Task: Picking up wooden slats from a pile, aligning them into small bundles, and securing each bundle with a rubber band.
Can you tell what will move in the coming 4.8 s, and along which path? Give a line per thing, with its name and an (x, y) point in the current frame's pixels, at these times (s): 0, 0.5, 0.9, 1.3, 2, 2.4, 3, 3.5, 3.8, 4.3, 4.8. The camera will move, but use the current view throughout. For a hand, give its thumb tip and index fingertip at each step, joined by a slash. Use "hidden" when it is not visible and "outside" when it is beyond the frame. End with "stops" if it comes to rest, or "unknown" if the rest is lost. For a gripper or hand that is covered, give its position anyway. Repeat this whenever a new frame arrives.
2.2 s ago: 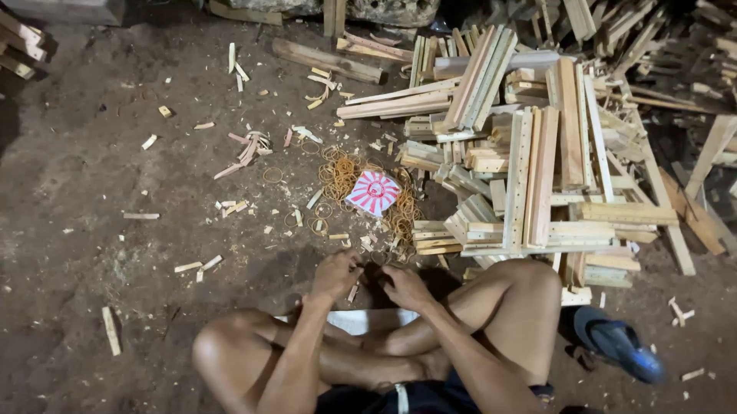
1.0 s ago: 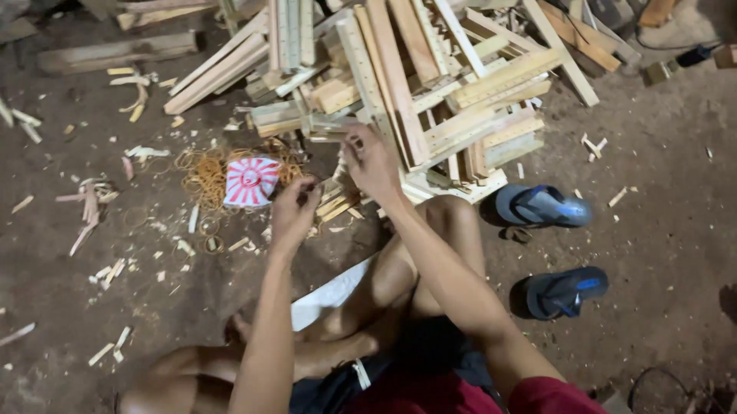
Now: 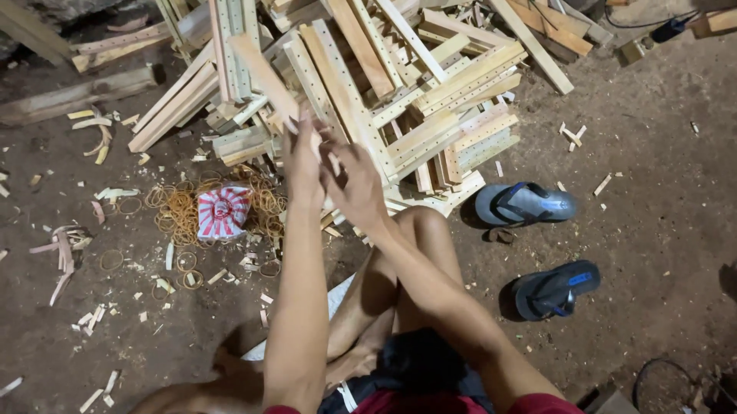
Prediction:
bundle of drilled wooden slats: (288, 109) (273, 174) (271, 176) (261, 181) (271, 167) (248, 183) (257, 181) (250, 180) (247, 188) (261, 183) (251, 179)
left hand: (304, 108)/(311, 101) (276, 164)/(277, 160) (274, 169)/(274, 163) (255, 177)/(256, 173) (274, 163)/(264, 167) (264, 176)/(251, 175) (260, 181)/(255, 182) (268, 185)/(253, 182) (255, 188)/(251, 189) (270, 180)/(263, 181) (259, 184)/(251, 182)
right hand: (320, 169)/(323, 152) (338, 165)/(345, 145) (329, 165)/(336, 157) (308, 185)/(306, 172) (291, 188)/(297, 175) (330, 157)/(332, 145) (336, 160)/(338, 151) (260, 222)/(258, 206) (347, 147)/(353, 128) (353, 148)/(344, 132) (275, 232)/(264, 219)

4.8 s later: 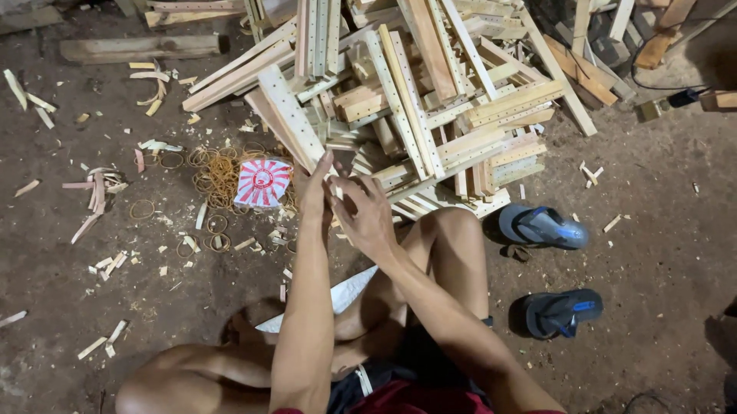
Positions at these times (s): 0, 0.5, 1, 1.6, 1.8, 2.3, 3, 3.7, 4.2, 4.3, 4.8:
bundle of drilled wooden slats: (309, 149) (305, 159) (300, 160) (300, 163) (305, 162) (296, 159) (312, 163) (324, 145) (268, 167) (251, 182) (252, 233)
left hand: (322, 153)/(310, 152) (329, 156)/(310, 155) (311, 156)/(307, 148) (317, 162)/(307, 158) (323, 160)/(312, 156) (315, 171)/(317, 148) (320, 165)/(318, 154) (342, 161)/(320, 145) (312, 220)/(271, 171) (293, 233)/(256, 188) (274, 272)/(229, 224)
right hand: (335, 198)/(329, 183) (398, 146)/(406, 131) (331, 200)/(327, 181) (409, 137)/(419, 123) (412, 138)/(419, 127) (336, 196)/(335, 182) (412, 137)/(427, 116) (340, 205)/(354, 167) (290, 248)/(305, 182) (278, 258)/(289, 195) (265, 274)/(272, 236)

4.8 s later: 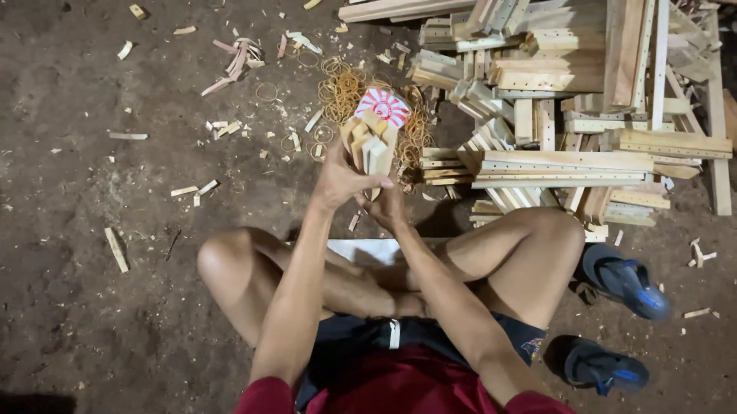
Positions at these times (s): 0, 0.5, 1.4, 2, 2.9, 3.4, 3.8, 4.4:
bundle of drilled wooden slats: (371, 149) (386, 165) (385, 171) (385, 168) (341, 150) (283, 128) (284, 120) (313, 125)
left hand: (386, 191)/(365, 129) (403, 201)/(390, 152) (408, 190)/(400, 148) (407, 192)/(395, 147) (370, 181)/(353, 142) (317, 134)/(296, 121) (310, 123)/(300, 117) (328, 139)/(315, 126)
right hand: (355, 194)/(377, 163) (370, 189)/(383, 167) (382, 198)/(397, 174) (365, 184)/(382, 158) (323, 204)/(331, 168) (376, 85)/(377, 86) (364, 68)/(362, 72) (361, 87)/(354, 86)

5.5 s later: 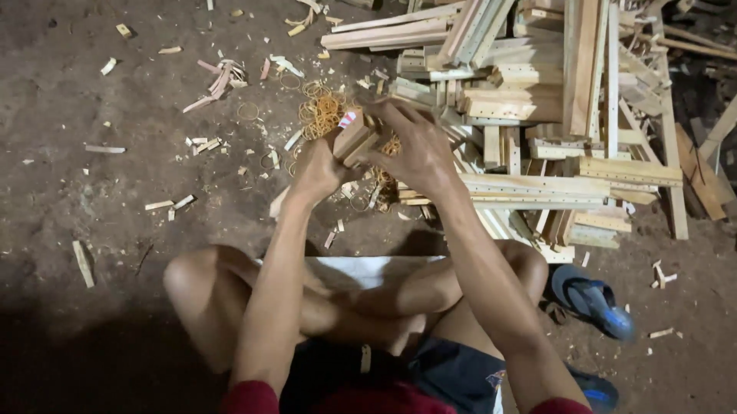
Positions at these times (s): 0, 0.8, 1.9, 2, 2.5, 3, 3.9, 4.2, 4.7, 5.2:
bundle of drilled wooden slats: (340, 153) (336, 144) (310, 197) (310, 195) (291, 166) (301, 145) (324, 161) (327, 173) (327, 168) (333, 171)
tan rubber band: (364, 132) (345, 118) hidden hidden hidden hidden hidden hidden hidden hidden
tan rubber band: hidden hidden hidden hidden hidden hidden (353, 191) (353, 195) (366, 174) (351, 159)
left hand: (370, 179)/(359, 150) (370, 158)/(355, 138) (332, 217)/(331, 176) (320, 203)/(328, 172) (308, 173)/(296, 158) (309, 171)/(303, 147) (343, 186)/(334, 170) (339, 193)/(335, 170) (342, 191)/(337, 166) (339, 204)/(338, 171)
right hand: (362, 157)/(363, 111) (372, 151)/(390, 110) (355, 202)/(338, 181) (352, 197)/(330, 169) (365, 119)/(364, 110) (360, 124)/(367, 129) (353, 167)/(351, 168) (361, 167)/(360, 166) (376, 167)/(370, 150) (351, 180)/(345, 141)

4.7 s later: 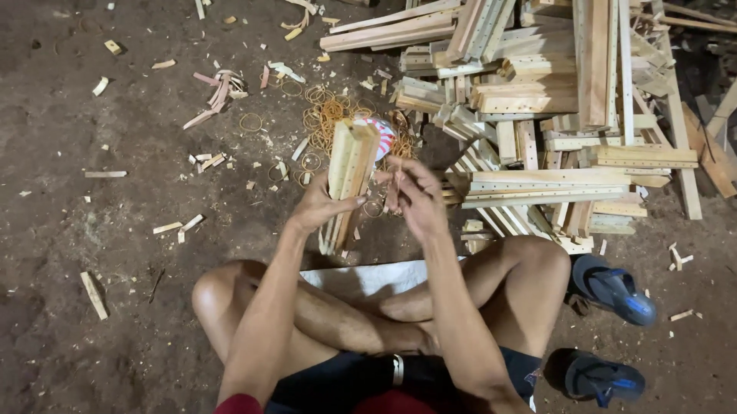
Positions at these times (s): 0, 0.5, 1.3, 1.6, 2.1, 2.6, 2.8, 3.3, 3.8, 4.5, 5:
bundle of drilled wooden slats: (348, 181) (354, 183) (324, 172) (313, 170) (316, 174) (299, 167) (291, 173) (282, 168) (304, 177) (310, 167) (295, 157)
tan rubber band: (388, 184) (376, 171) (318, 124) (295, 120) (297, 125) (270, 106) (262, 112) (252, 108) (300, 113) (322, 149) (323, 149)
left hand: (365, 204)/(357, 177) (358, 215)/(355, 181) (340, 186)/(327, 160) (306, 169)/(308, 161) (320, 171)/(311, 170) (296, 158)/(298, 153) (305, 158)/(307, 154) (299, 156)/(291, 148) (330, 178)/(307, 158) (332, 175)/(325, 150) (321, 173)/(306, 142)
right hand: (399, 176)/(391, 158) (377, 193)/(368, 153) (378, 162)/(387, 131) (318, 223)/(327, 195) (335, 225)/(342, 216) (324, 210)/(341, 206) (324, 212)/(331, 207) (304, 229)/(318, 194) (315, 120)/(305, 107) (329, 147)/(329, 146) (385, 147)/(379, 124)

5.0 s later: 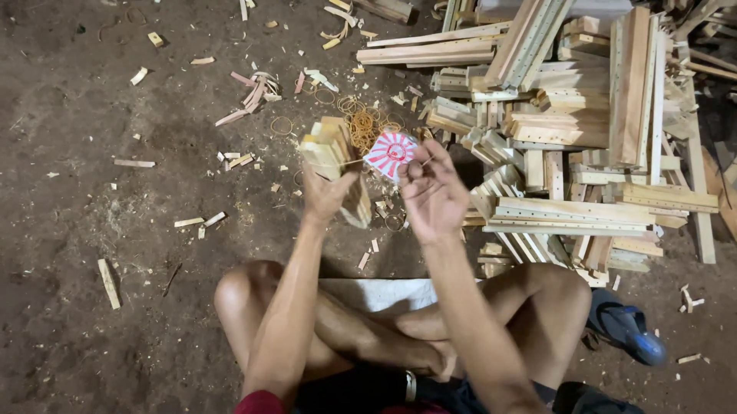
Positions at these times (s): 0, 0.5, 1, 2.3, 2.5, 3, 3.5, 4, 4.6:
bundle of drilled wooden slats: (334, 164) (355, 166) (368, 166) (379, 183) (384, 171) (375, 149) (312, 156) (398, 149) (362, 154)
tan rubber band: (368, 161) (385, 167) (387, 171) hidden hidden hidden hidden hidden hidden
left hand: (357, 183)/(346, 151) (377, 180)/(364, 151) (384, 190)/(371, 150) (408, 194)/(397, 157) (404, 187)/(380, 159) (392, 192)/(378, 167) (310, 141)/(277, 130) (408, 206)/(408, 205) (390, 182)/(360, 148)
right hand: (431, 165)/(426, 142) (397, 165)/(390, 138) (369, 190)/(391, 140) (404, 215)/(406, 133) (418, 144)/(423, 100) (331, 120)/(331, 53) (441, 161)/(451, 167) (437, 135)/(473, 109) (388, 170)/(395, 153)

